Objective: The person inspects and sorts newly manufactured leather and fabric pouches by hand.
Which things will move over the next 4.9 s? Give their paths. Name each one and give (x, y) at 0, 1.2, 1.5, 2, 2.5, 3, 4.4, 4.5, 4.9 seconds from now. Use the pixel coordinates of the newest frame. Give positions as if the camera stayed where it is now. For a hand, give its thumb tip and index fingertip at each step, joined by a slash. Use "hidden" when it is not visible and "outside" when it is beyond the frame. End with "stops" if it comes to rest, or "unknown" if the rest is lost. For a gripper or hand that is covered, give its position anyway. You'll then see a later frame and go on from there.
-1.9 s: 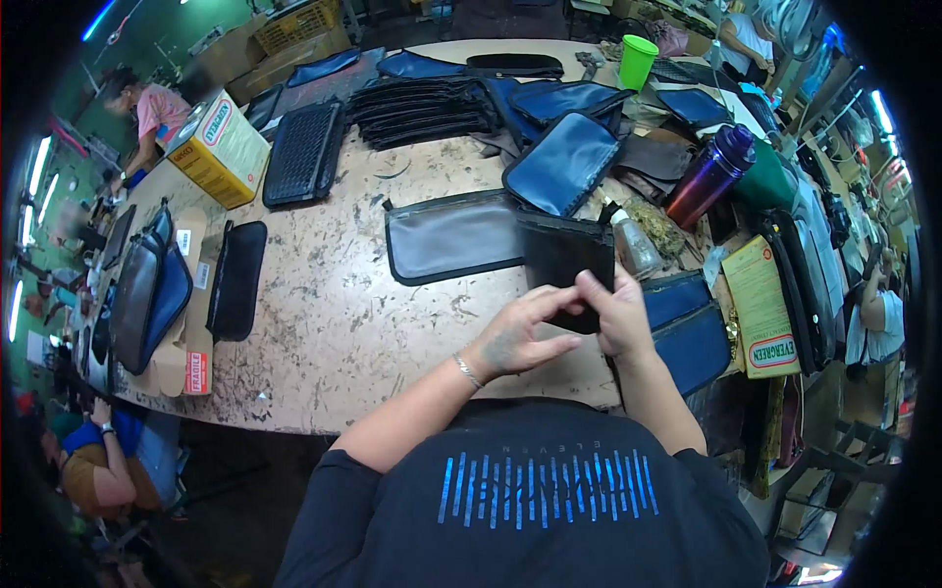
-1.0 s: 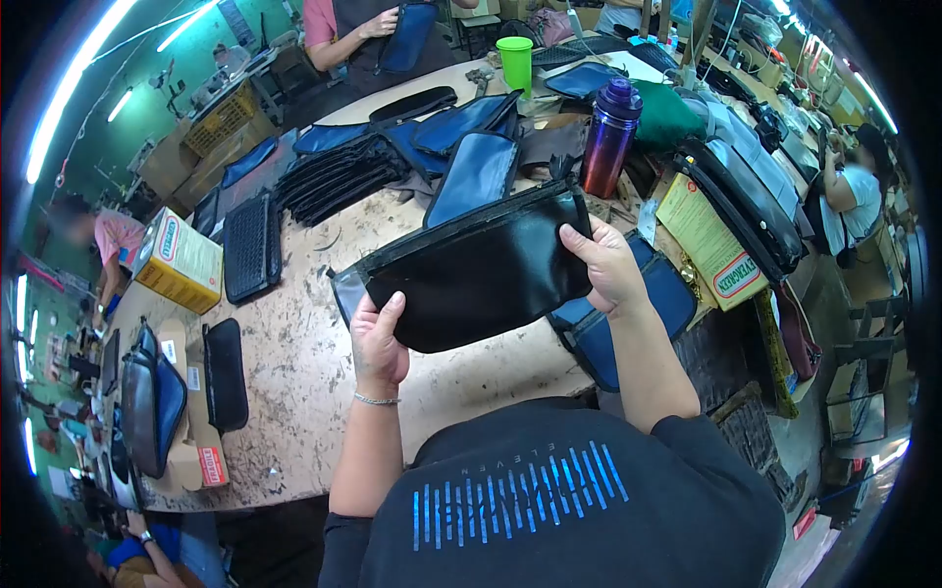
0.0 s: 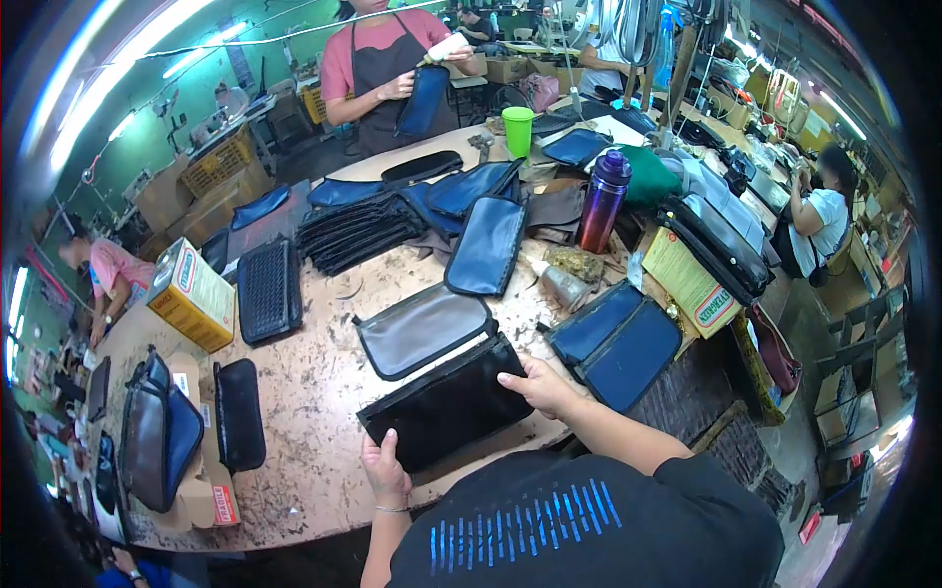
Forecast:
black and blue zippered leather pouch: (445, 404) (446, 422) (439, 431) stops
left hand: (395, 429)/(388, 413) (391, 435)/(384, 421) (375, 436)/(353, 422) (377, 438)/(360, 423) stops
right hand: (500, 377)/(488, 363) (496, 405)/(491, 400) (500, 423)/(517, 414) (545, 350)/(543, 268) (542, 352)/(546, 267) (518, 394)/(522, 360) (547, 355)/(546, 307) (526, 371)/(533, 336) (515, 403)/(521, 378)

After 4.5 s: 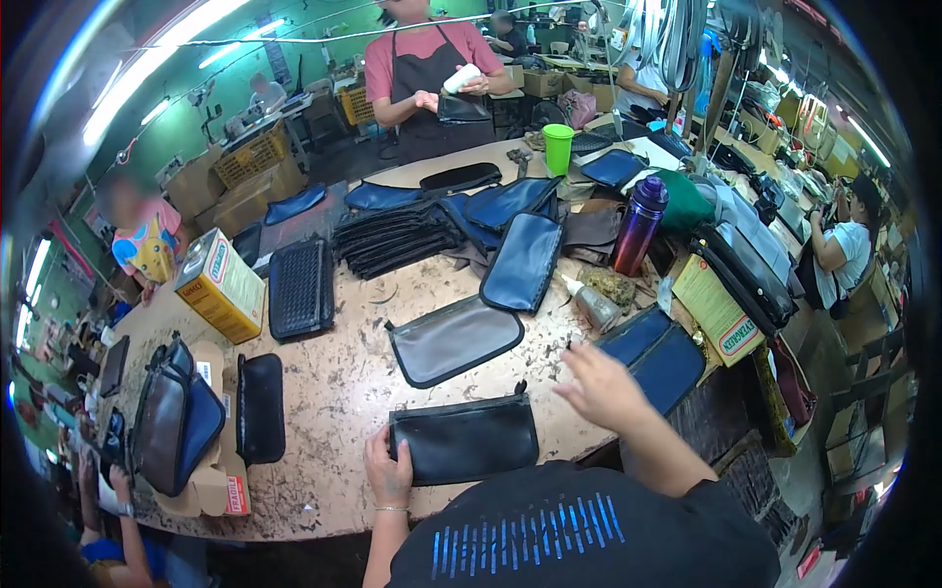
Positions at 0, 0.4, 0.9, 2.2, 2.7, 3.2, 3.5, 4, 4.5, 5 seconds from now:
black and blue zippered leather pouch: (464, 441) (465, 441) (465, 440) (460, 381) (466, 383) (466, 377) (465, 375) (494, 356) (488, 424) (490, 422)
left hand: (405, 444)/(390, 429) (402, 442)/(388, 426) (402, 441)/(386, 427) (396, 391)/(387, 371) (402, 392)/(394, 370) (399, 393)/(392, 373) (396, 393)/(391, 375) (425, 399)/(395, 372) (456, 426)/(450, 400) (461, 426)/(454, 400)
right hand: (558, 389)/(567, 355) (542, 419)/(549, 395) (543, 418)/(549, 395) (543, 346)/(542, 334) (550, 343)/(548, 333) (546, 346)/(542, 335) (541, 347)/(535, 333) (522, 374)/(519, 353) (516, 415)/(504, 402) (514, 413)/(506, 405)

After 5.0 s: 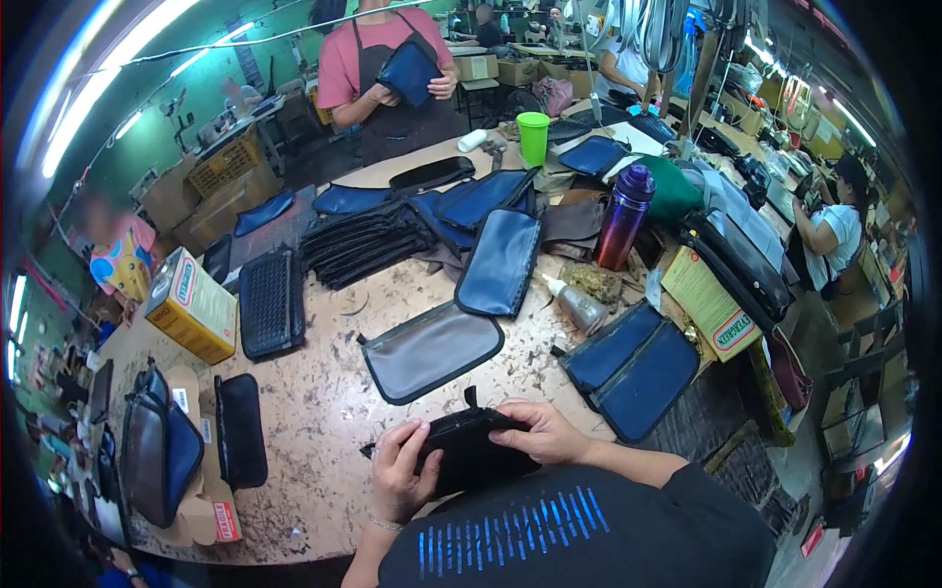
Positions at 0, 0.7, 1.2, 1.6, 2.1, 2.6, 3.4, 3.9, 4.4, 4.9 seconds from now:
black and blue zippered leather pouch: (468, 448) (468, 454) (462, 455) (469, 376) (461, 398) (455, 398) (442, 358) (443, 367) stops
left hand: (438, 452)/(427, 426) (443, 453)/(439, 434) (438, 448)/(439, 438) (378, 412)/(331, 379) (397, 412)/(381, 397) (386, 414)/(374, 396) (467, 387)/(440, 357) (462, 392)/(436, 366) (458, 411)/(444, 376) (456, 411)/(443, 382)
right hand: (494, 438)/(484, 430) (494, 444)/(485, 434) (488, 447)/(473, 418) (533, 367)/(526, 365) (550, 362)/(539, 355) (528, 367)/(513, 354) (474, 387)/(460, 359) (466, 417)/(460, 371) (467, 419)/(455, 386) (469, 417)/(456, 392)

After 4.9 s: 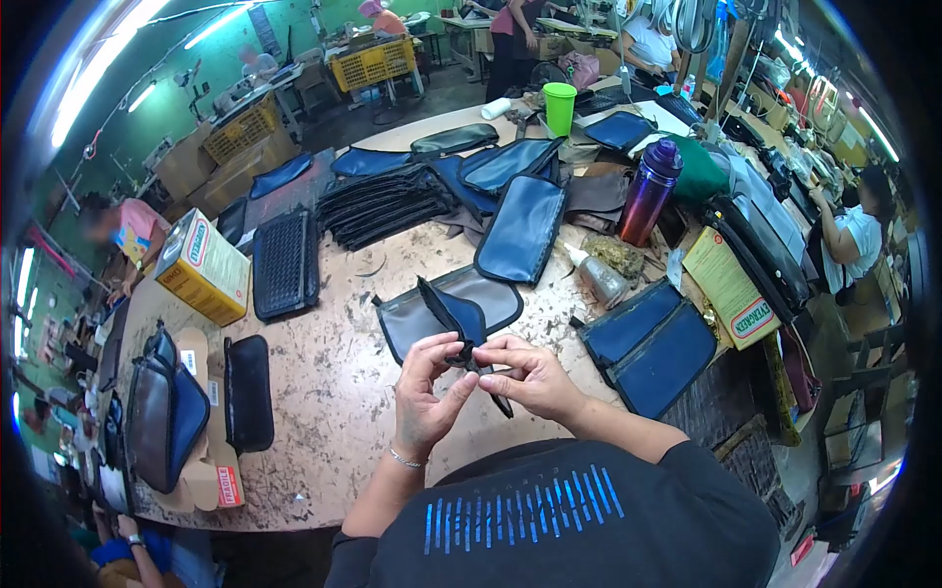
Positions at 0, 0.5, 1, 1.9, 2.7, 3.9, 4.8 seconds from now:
black and blue zippered leather pouch: (462, 332) (464, 331) (465, 339) (467, 338) (464, 345) (463, 371) (447, 379)
left hand: (473, 375)/(461, 344) (473, 375)/(462, 353) (488, 380)/(465, 359) (493, 360)/(472, 348) (492, 372)/(476, 355) (505, 397)/(483, 378) (469, 386)/(480, 370)
right hand: (487, 382)/(474, 355) (491, 376)/(487, 358) (494, 381)/(492, 370) (509, 353)/(504, 350) (502, 362)/(500, 352) (498, 393)/(487, 365) (511, 383)/(510, 331)

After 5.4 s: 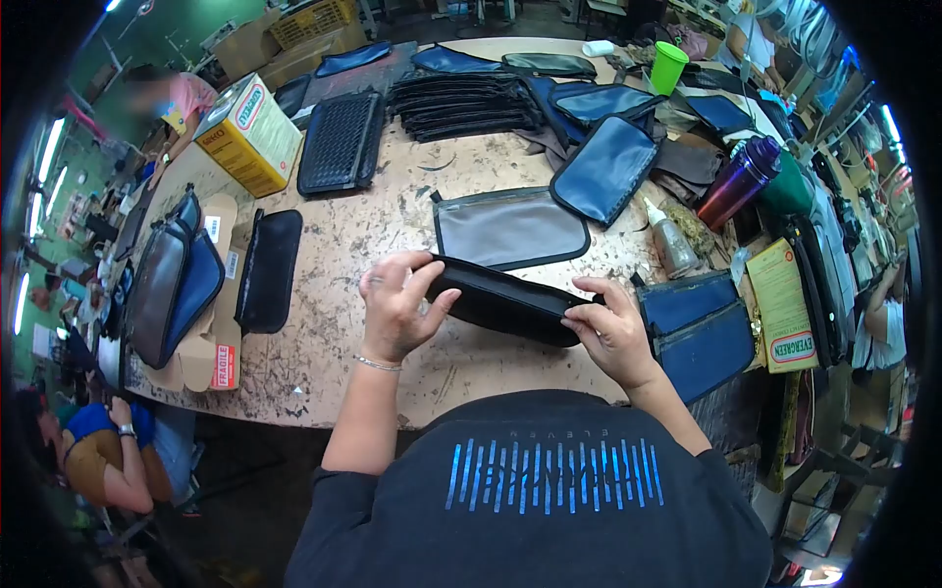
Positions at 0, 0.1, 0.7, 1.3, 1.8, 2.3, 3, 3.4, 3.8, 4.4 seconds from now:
black and blue zippered leather pouch: (508, 301) (501, 300) (526, 302) (536, 308) (529, 310) (540, 254) (542, 258) (539, 259) (537, 262) (545, 282)
left hand: (454, 294)/(438, 265) (446, 273)/(417, 234) (458, 265)/(455, 255) (464, 272)/(459, 260) (450, 268)/(452, 261) (510, 295)/(516, 266) (580, 295)/(592, 294) (579, 300)/(598, 297) (581, 306)/(599, 303) (485, 249)/(491, 262)
right hand: (572, 322)/(577, 314) (573, 317)/(579, 307) (607, 283)/(622, 238) (619, 279)/(631, 237) (610, 289)/(618, 240) (605, 289)/(635, 236) (624, 300)/(617, 273) (619, 285)/(608, 270) (620, 292)/(607, 276) (627, 315)/(609, 304)

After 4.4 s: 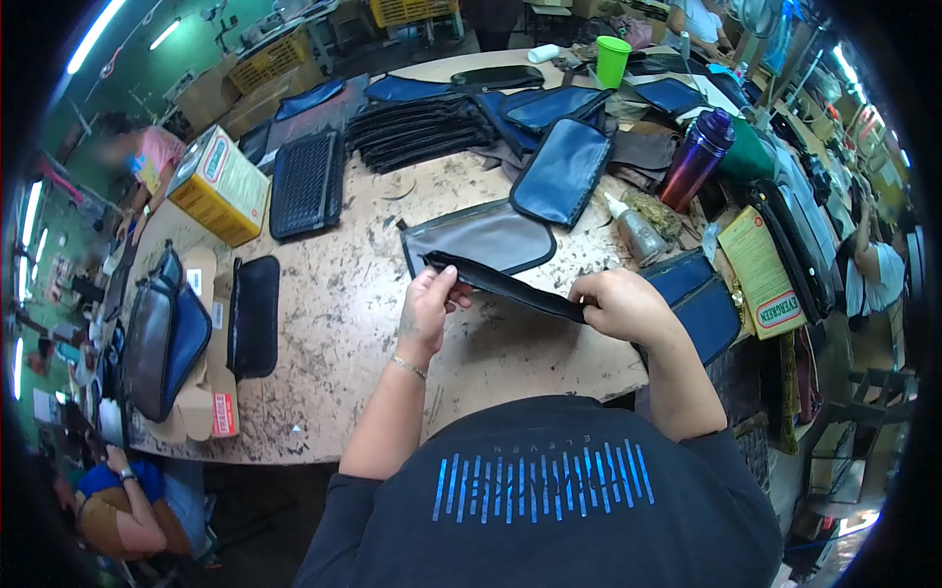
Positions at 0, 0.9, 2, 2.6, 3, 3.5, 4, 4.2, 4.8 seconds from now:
black and blue zippered leather pouch: (512, 291) (507, 299) (503, 299) (502, 300) (513, 291) (540, 295) (548, 281) (536, 280) (498, 288)
left hand: (451, 268)/(458, 280) (485, 326)/(489, 332) (502, 312)/(469, 330) (472, 315)/(457, 330) (527, 348)/(505, 327) (504, 353)/(510, 348) (544, 328)/(555, 317) (532, 351)/(533, 356) (486, 313)/(493, 301)
right hand: (597, 310)/(579, 302) (507, 327)/(503, 308) (514, 325)/(526, 322) (521, 327)/(529, 286) (532, 301)/(539, 296) (568, 250)/(565, 231) (582, 301)/(580, 246) (590, 268)/(576, 226) (566, 273)/(532, 264)

